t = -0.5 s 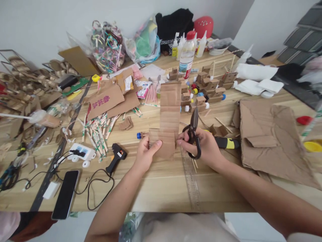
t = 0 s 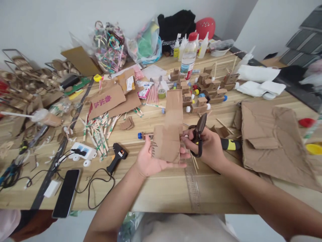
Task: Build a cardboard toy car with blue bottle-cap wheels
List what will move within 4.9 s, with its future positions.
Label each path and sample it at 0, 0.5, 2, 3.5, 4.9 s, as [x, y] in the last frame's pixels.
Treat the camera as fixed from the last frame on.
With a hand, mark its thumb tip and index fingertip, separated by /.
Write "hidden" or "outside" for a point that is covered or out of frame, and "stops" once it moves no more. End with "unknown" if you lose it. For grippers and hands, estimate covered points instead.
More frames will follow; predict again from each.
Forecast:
brown corrugated cardboard piece: [170, 132] [161, 123] [170, 131] [172, 132] [162, 139]
black scissors: [197, 136] [181, 146] [185, 151] [183, 149] [184, 143]
left hand: [152, 130]/[184, 143] [149, 139]/[145, 119] [152, 149]/[155, 126] [153, 151]/[160, 129] [152, 148]/[158, 126]
right hand: [177, 136]/[191, 140] [173, 151]/[177, 151] [172, 152]/[181, 154] [168, 148]/[180, 155] [171, 142]/[183, 150]

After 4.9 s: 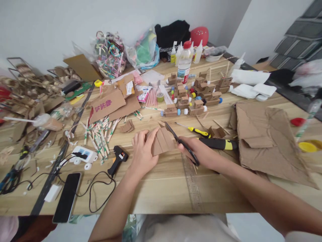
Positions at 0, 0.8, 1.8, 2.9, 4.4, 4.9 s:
brown corrugated cardboard piece: [162, 141] [161, 142] [160, 141] [128, 125] [149, 128] [150, 129]
black scissors: [182, 144] [186, 144] [185, 142] [194, 137] [196, 134] [196, 134]
left hand: [152, 150]/[157, 128] [149, 148]/[158, 130] [146, 146]/[158, 131] [127, 124]/[130, 120] [146, 144]/[145, 129] [146, 142]/[145, 135]
right hand: [170, 143]/[182, 150] [182, 145]/[184, 148] [184, 143]/[186, 144] [195, 138]/[198, 139] [152, 127]/[154, 130] [152, 128]/[153, 130]

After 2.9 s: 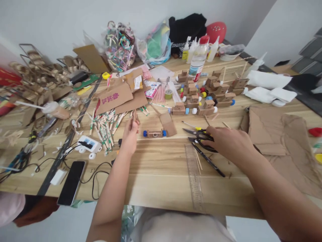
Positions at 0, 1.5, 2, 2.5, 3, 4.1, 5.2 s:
brown corrugated cardboard piece: [135, 119] [155, 125] [155, 125] [155, 126] [155, 131] [157, 128] [156, 126]
left hand: [134, 118]/[137, 114] [151, 140]/[150, 125] [150, 138]/[150, 131] [150, 138]/[149, 132] [152, 138]/[150, 132] [152, 140]/[151, 129] [151, 139]/[150, 133]
right hand: [202, 139]/[204, 140] [158, 124]/[160, 127] [158, 125]/[159, 127] [160, 126]/[159, 127] [162, 128]/[160, 130] stops

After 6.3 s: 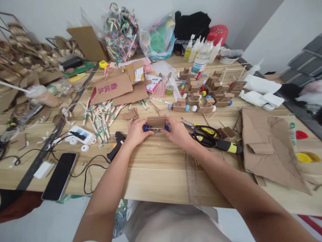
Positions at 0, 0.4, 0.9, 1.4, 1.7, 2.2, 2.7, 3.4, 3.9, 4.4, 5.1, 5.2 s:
brown corrugated cardboard piece: [156, 122] [156, 121] [157, 119] [158, 115] [158, 115] [157, 117] [161, 123] [165, 137] [166, 135] [163, 130] [168, 118] [168, 118]
left hand: [150, 132]/[149, 128] [153, 132]/[150, 125] [153, 132]/[150, 126] [156, 124]/[156, 119] [159, 125]/[157, 118] [158, 124]/[153, 120] [153, 113]/[158, 119] [170, 138]/[165, 131] [167, 132]/[161, 126] [161, 119]/[155, 124] [165, 127]/[156, 125] [165, 127]/[157, 125]
right hand: [161, 130]/[159, 123] [165, 123]/[160, 123] [165, 121]/[162, 121] [168, 122]/[162, 119] [166, 124]/[166, 119] [165, 125]/[170, 120] [168, 123]/[168, 122] [167, 126]/[160, 124] [163, 128]/[170, 127] [174, 126]/[160, 124] [172, 121]/[177, 124] [171, 121]/[177, 125]

